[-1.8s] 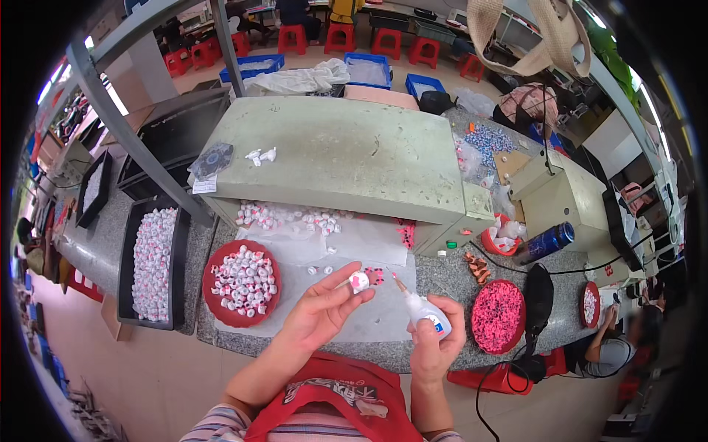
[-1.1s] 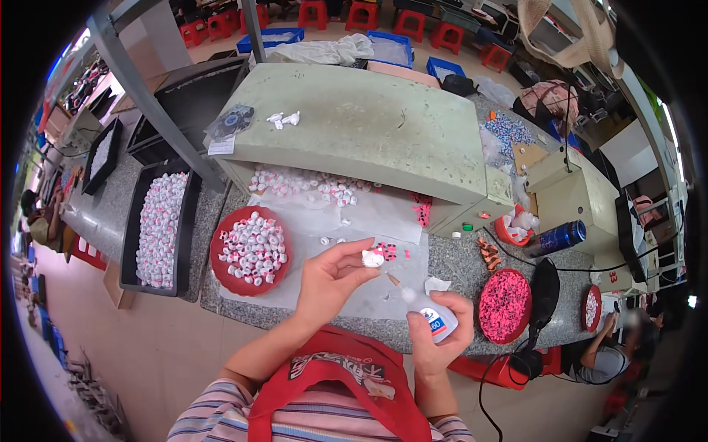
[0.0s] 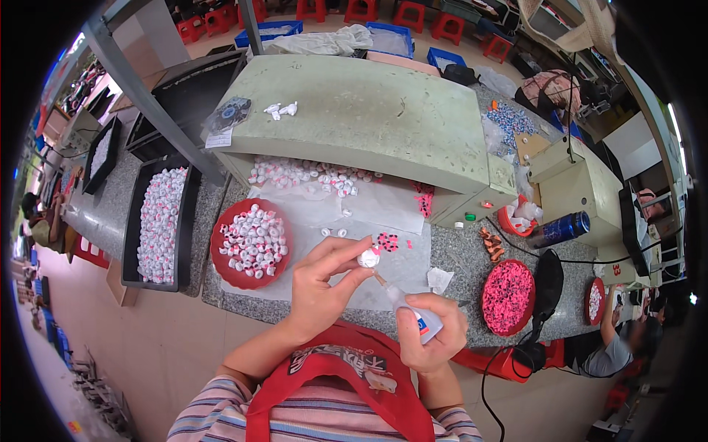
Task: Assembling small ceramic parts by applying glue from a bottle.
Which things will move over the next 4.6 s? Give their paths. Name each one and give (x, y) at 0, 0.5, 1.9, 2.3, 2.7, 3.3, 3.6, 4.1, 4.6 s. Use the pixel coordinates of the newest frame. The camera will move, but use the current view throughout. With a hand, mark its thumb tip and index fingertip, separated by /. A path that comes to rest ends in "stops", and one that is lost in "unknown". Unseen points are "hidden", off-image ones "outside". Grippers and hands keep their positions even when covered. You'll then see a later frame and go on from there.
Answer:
glue bottle with thin nozzle: (417, 317) (421, 318) (384, 243) (371, 241) (434, 279) (420, 297) (423, 299) (414, 299) (434, 283)
small white and pink figurine: (368, 257) (371, 258) (342, 249) (325, 248) (377, 244) (378, 275) (381, 280) (377, 273) (364, 256)
tiny pink and black piece: hidden hidden hidden hidden (393, 265) (385, 282) (386, 286) (381, 278) (363, 261)
left hand: (365, 271)/(369, 239) (366, 271)/(369, 237) (341, 264)/(339, 234) (325, 259)/(324, 232) (373, 260)/(374, 231) (372, 286)/(381, 262) (374, 288)/(386, 272) (369, 281)/(378, 263) (358, 252)/(365, 243)
right hand: (401, 307)/(415, 297) (407, 307)/(421, 299) (376, 246)/(382, 240) (368, 243)/(373, 242) (400, 274)/(405, 264) (383, 288)/(393, 275) (387, 293)/(395, 279) (384, 284)/(391, 274) (430, 280)/(437, 279)

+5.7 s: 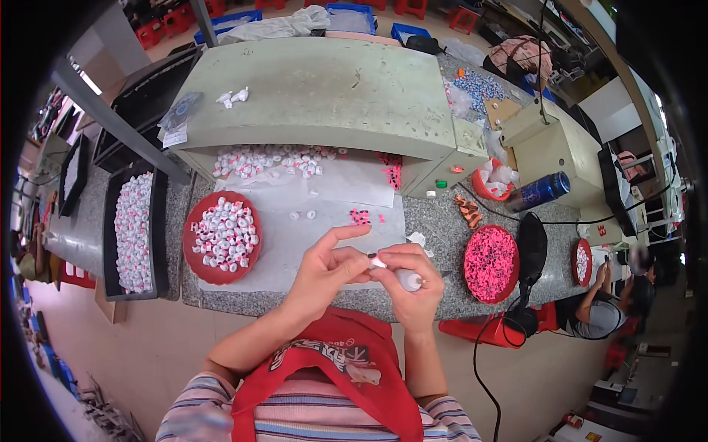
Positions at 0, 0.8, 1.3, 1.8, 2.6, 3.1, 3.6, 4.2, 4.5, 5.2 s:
glue bottle with thin nozzle: (409, 280) (340, 264) (361, 254) (389, 297) (383, 304) (387, 307) (392, 308) (393, 306) (370, 234) (384, 232)
small white and pink figurine: (377, 262) (296, 257) hidden hidden hidden hidden hidden hidden hidden hidden
small white and pink figurine: (295, 215) (295, 215) (305, 222) (325, 236) (329, 244) (328, 244) (328, 245) (332, 247) (305, 234) (308, 237)
left hand: (364, 259)/(372, 245) (294, 261)/(293, 253) (298, 220)/(298, 209) (332, 249)/(323, 220) (330, 256)/(326, 230) (330, 258)/(323, 230) (328, 262)/(321, 229) (333, 263)/(328, 231) (309, 252)/(301, 223) (311, 251)/(303, 226)
right hand: (374, 270)/(383, 255) (320, 268)/(326, 264) (351, 258)/(359, 242) (372, 287)/(388, 270) (367, 293)/(378, 281) (370, 296)/(381, 284) (373, 298)/(383, 287) (377, 296)/(386, 283) (367, 235)/(367, 230) (357, 235)/(355, 231)

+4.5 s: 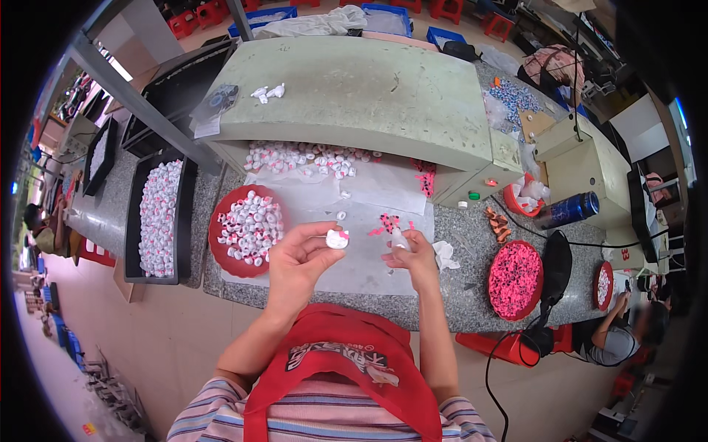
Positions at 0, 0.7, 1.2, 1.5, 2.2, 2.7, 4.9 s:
glue bottle with thin nozzle: (400, 242) (415, 241) (421, 267) (418, 276) (414, 286) (412, 296) (379, 253)
small white and pink figurine: (337, 239) (342, 242) (348, 247) (349, 252) (365, 267) (366, 274) hidden
tiny pink and black piece: hidden (381, 244) (379, 274) (384, 277) (367, 278) (372, 280) hidden
left hand: (340, 256)/(334, 226) (341, 255)/(336, 229) (349, 261)/(344, 236) (349, 264)/(344, 241) (359, 276)/(363, 258) (358, 287)/(364, 263) (323, 226)/(317, 214)
right hand: (397, 243)/(397, 237) (388, 242)/(387, 238) (392, 273)/(387, 265) (389, 282)/(387, 271) (371, 283)/(380, 277) (369, 293)/(379, 274) (361, 253)/(368, 245)

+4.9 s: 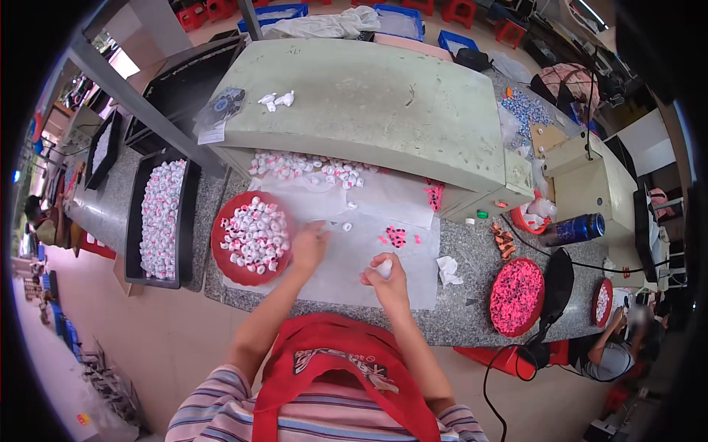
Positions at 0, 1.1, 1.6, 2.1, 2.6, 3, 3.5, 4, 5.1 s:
glue bottle with thin nozzle: (383, 269) (417, 359) (416, 359) (417, 361) (420, 360) (444, 326) (462, 273) (449, 299) (453, 323)
small white and pink figurine: (346, 227) (363, 282) (362, 280) (363, 280) (360, 281) (350, 270) (352, 264) (378, 265) (390, 285)
crumpled white tissue: (448, 271) (448, 271) (448, 271) (448, 271) (448, 271) (448, 271) (445, 265) (401, 272) (411, 282)
left hand: (326, 236)/(320, 223) (364, 303)/(361, 277) (361, 299)/(362, 276) (362, 302)/(361, 273) (361, 305)/(358, 274) (352, 294)/(350, 261) (356, 291)/(354, 248) (382, 292)/(381, 251) (389, 307)/(393, 272)
right hand: (365, 268)/(372, 260) (399, 345)/(415, 339) (396, 343)/(410, 339) (399, 346)/(411, 341) (403, 345)/(417, 342) (434, 322)/(444, 302) (445, 270)/(455, 261) (425, 288)/(423, 283) (422, 309)/(425, 306)

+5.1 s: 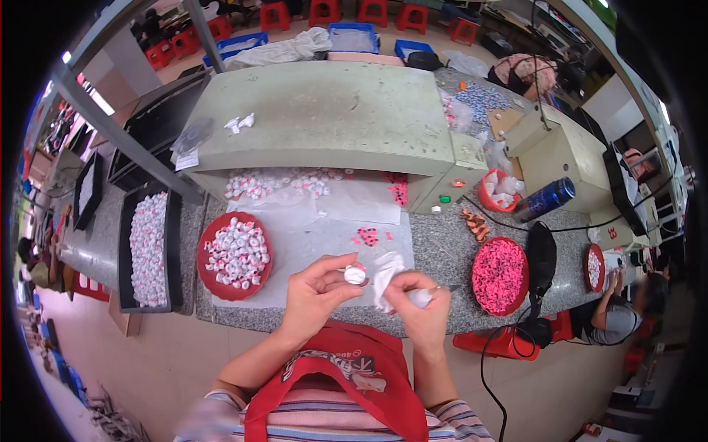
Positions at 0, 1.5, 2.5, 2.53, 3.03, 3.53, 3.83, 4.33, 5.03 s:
glue bottle with thin nozzle: (419, 296) (395, 326) (421, 251) (418, 245) (379, 235) (407, 253) (407, 253) (398, 265) (395, 283)
small white and pink figurine: (355, 274) (332, 274) (315, 265) (311, 263) (312, 267) (343, 260) (341, 254) (323, 256) (345, 267)
crumpled white tissue: (386, 278) (411, 243) stops
tiny pink and black piece: hidden hidden hidden hidden hidden hidden (396, 247) (370, 250) (349, 274)
left hand: (354, 292)/(351, 258) (335, 290)/(329, 260) (317, 280)/(313, 251) (312, 279)/(308, 250) (310, 275)/(309, 254) (342, 271)/(343, 249) (342, 267)/(341, 244) (324, 267)/(321, 241) (338, 279)/(342, 259)
right hand: (386, 288)/(388, 285) (375, 321)/(382, 306) (408, 260)/(410, 249) (410, 250)/(412, 239) (372, 241)/(378, 239) (404, 253)/(406, 252) (395, 251)/(396, 251) (377, 253)/(374, 250) (356, 276)/(362, 272)

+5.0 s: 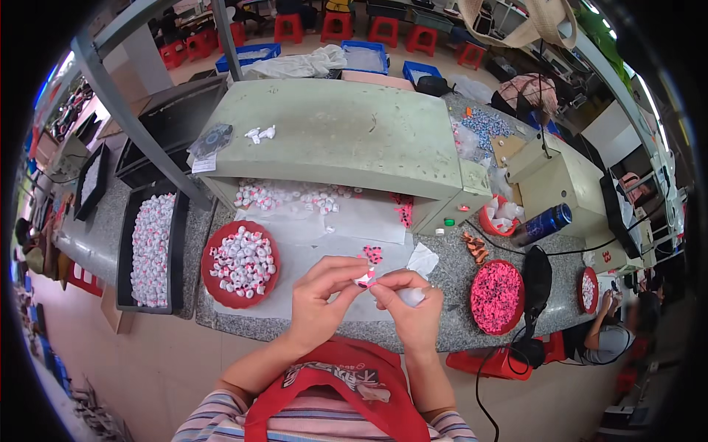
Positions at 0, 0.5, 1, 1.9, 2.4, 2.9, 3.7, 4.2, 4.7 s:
glue bottle with thin nozzle: (410, 295) (408, 299) (402, 300) (399, 303) (399, 303) (397, 308) (372, 290) (377, 295) (392, 286)
small white and pink figurine: (365, 277) (368, 282) (362, 281) (365, 290) (364, 293) (357, 288) (295, 270) hidden hidden
left hand: (358, 289)/(365, 270) (362, 292)/(368, 272) (357, 288)/(363, 271) (353, 291)/(352, 264) (353, 298)/(357, 283) (352, 298)/(355, 277) (294, 275)/(293, 267) (332, 233)/(336, 224) (337, 222)/(337, 212)
right hand: (375, 287)/(381, 283) (373, 292)/(379, 277) (367, 289)/(373, 280) (365, 297)/(370, 282) (363, 298)/(368, 281) (366, 298)/(364, 278) (351, 289)/(353, 284) (367, 301)/(380, 287) (383, 292)/(391, 277)

